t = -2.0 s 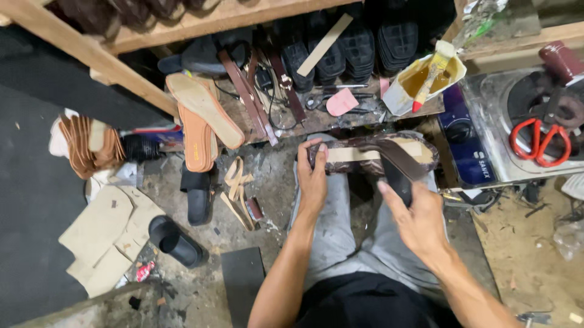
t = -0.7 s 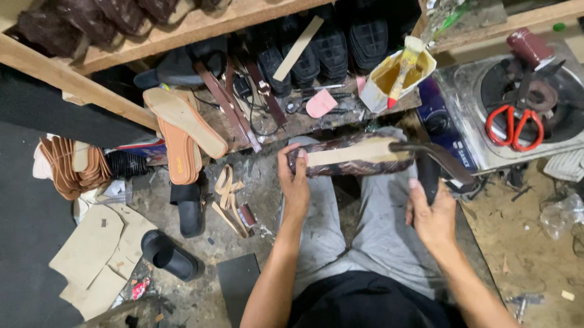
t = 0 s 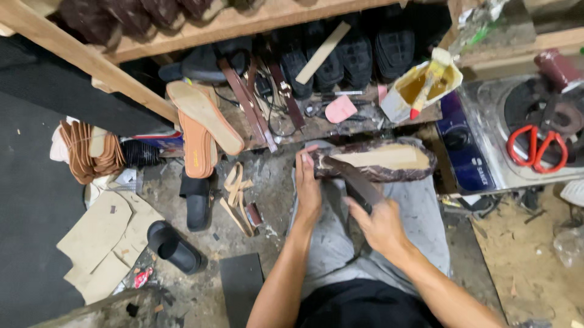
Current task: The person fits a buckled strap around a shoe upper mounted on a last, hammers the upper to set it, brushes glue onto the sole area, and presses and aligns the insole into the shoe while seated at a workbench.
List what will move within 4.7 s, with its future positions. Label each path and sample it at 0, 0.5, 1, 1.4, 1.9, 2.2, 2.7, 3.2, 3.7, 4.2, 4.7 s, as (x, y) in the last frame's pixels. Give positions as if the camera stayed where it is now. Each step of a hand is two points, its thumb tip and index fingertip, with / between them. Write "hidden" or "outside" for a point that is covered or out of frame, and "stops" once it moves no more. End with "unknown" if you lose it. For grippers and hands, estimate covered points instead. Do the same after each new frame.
brown patterned shoe on a last, with sole strip: (372, 161) (373, 162) (370, 165) (375, 181) (369, 181) (369, 181) (369, 181) (373, 197) (370, 199) (351, 180) (358, 185)
black-handled cobbler's hammer: (361, 191) (362, 192) (434, 302) (437, 290) stops
red-tipped glue brush: (429, 82) (429, 82) (429, 82) (429, 82) (428, 83) (487, 42) (505, 36) (428, 79) (448, 62) (510, 67) (436, 256)
white plastic glue container: (419, 91) (419, 91) (419, 91) (419, 91) (418, 92) (425, 84) (427, 82) (419, 87) stops
left hand: (303, 157)/(316, 149) (304, 155)/(317, 148) (324, 171)/(318, 157) (342, 197)/(331, 178) (404, 116)/(397, 78) (406, 113)/(395, 83) (408, 116)/(392, 80) (358, 192)/(348, 168) (347, 214)/(350, 180) (323, 189)/(346, 167) (330, 196)/(344, 172)
right hand: (352, 203)/(358, 197) (349, 199)/(355, 181) (451, 252)/(451, 256) (468, 98)/(451, 79) (438, 85)/(427, 73) (471, 43)/(473, 28) (488, 40)/(486, 28) (428, 91)/(437, 80) (445, 74)/(455, 62) (509, 87)/(509, 68) (395, 226)/(400, 210)

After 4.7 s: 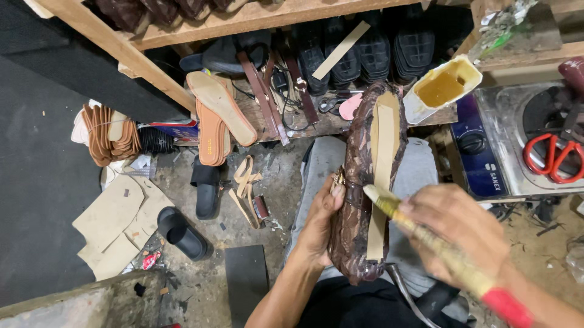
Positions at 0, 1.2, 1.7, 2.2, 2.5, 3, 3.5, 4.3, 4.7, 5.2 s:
brown patterned shoe on a last, with sole strip: (369, 182) (370, 191) (358, 200) (351, 204) (350, 198) (369, 197) (366, 196) (291, 164) (298, 199) (329, 210)
red-tipped glue brush: (443, 251) (418, 275) (480, 124) (440, 80) (468, 67) (452, 103) (439, 121) (494, 42) (437, 80) (475, 70)
left hand: (340, 189)/(355, 168) (339, 198)/(357, 175) (312, 209)/(354, 195) (309, 211)/(353, 198) (309, 205)/(352, 194) (328, 199)/(365, 187) (331, 205)/(362, 184) (318, 189)/(297, 165) (317, 205)/(288, 174) (335, 212)/(311, 189)
right hand: (404, 221)/(409, 205) (394, 249)/(402, 236) (428, 153)/(426, 140) (439, 90)/(445, 78) (469, 89)/(480, 80) (424, 133)/(422, 121) (421, 145)/(419, 131) (469, 63)/(485, 53) (438, 91)/(441, 80) (468, 89)/(482, 79)

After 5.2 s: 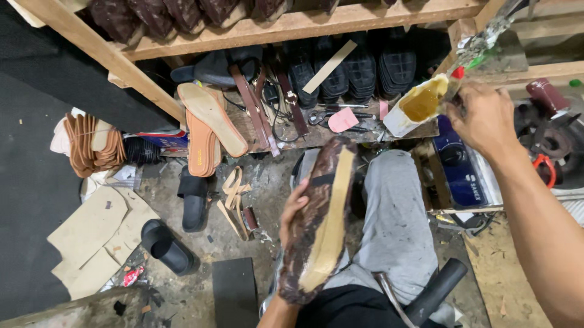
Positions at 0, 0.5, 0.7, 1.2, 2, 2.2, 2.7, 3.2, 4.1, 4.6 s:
brown patterned shoe on a last, with sole strip: (319, 220) (354, 216) (357, 223) (354, 228) (354, 231) (352, 230) (345, 232) (337, 214) (310, 194) (320, 180)
red-tipped glue brush: (453, 88) (494, 185) (475, 218) (448, 246) (440, 163) (449, 156) (454, 198) (393, 245) (425, 100) (429, 97)
left hand: (326, 222)/(303, 199) (362, 212)/(334, 202) (366, 219)/(336, 210) (366, 224)/(332, 214) (358, 226)/(335, 217) (357, 228)/(335, 218) (364, 231)/(328, 214) (349, 221)/(318, 192) (325, 222)/(317, 204) (331, 208)/(320, 183)
right hand: (447, 105)/(459, 96) (447, 186)/(456, 168) (417, 197)/(425, 180) (410, 222)/(411, 202) (413, 194)/(415, 174) (414, 187)/(415, 169) (415, 184)/(407, 174) (379, 221)/(364, 200) (426, 96)/(432, 91) (415, 174)/(406, 129)

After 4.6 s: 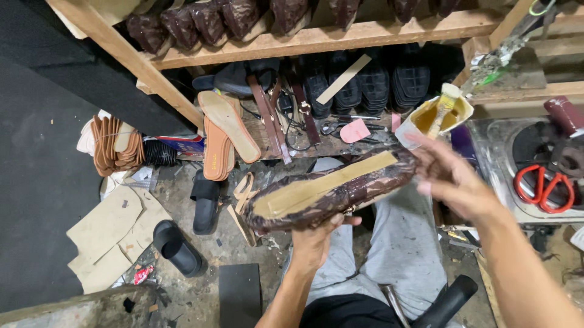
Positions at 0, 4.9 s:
left hand: (340, 218)/(330, 192) (459, 247)/(466, 247)

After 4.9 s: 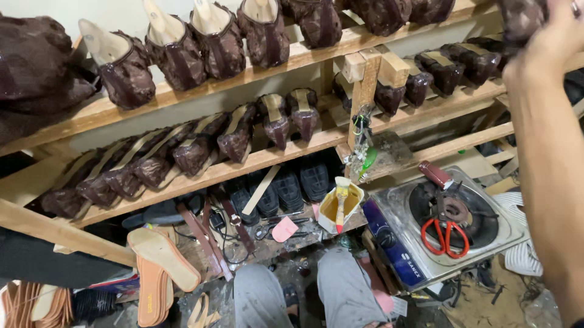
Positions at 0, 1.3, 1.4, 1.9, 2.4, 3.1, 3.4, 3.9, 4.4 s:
brown strap with gold buckle: (235, 220) (235, 220) (235, 220) (235, 220) (235, 220) (235, 220) (235, 224) (253, 264) (272, 317)
left hand: (405, 322)/(412, 319) outside outside outside outside (240, 251)/(233, 247) (247, 234)/(232, 229) (284, 301)/(252, 266) (280, 320)/(282, 307)

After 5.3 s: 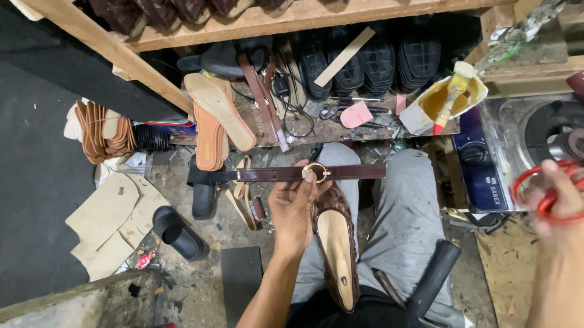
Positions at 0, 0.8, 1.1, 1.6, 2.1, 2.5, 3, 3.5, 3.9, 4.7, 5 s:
brown patterned shoe on a last: (334, 244) (334, 244) (334, 244) (334, 244) (334, 244) (334, 244) (334, 244) (334, 244) (333, 257) (352, 268) (340, 276)
brown strap with gold buckle: (301, 173) (312, 188) (308, 192) (287, 195) (297, 197) (318, 217) (324, 255) (332, 265) (344, 286) (360, 309) (346, 312)
red-handled scissors: (552, 191) (399, 232) (394, 243) (568, 179) (558, 170) (538, 184) stops
left hand: (309, 176)/(306, 161) (321, 192)/(321, 177) (323, 198)/(321, 183) (286, 197)/(291, 184) (300, 198)/(305, 188) (317, 217)/(326, 209) (280, 262)/(286, 267) (305, 275)/(307, 280) (316, 285)/(314, 285) (328, 292)/(332, 287) (329, 293)/(333, 280)
right hand: (557, 172)/(545, 190) (396, 235)/(390, 236) (391, 237)/(395, 263) (546, 177)/(561, 184) (551, 166)/(571, 163) (377, 218)/(372, 215) (379, 252)/(378, 251) (363, 265)/(362, 264) (370, 275)/(373, 273) (391, 297)/(396, 295) (387, 299)/(392, 299)

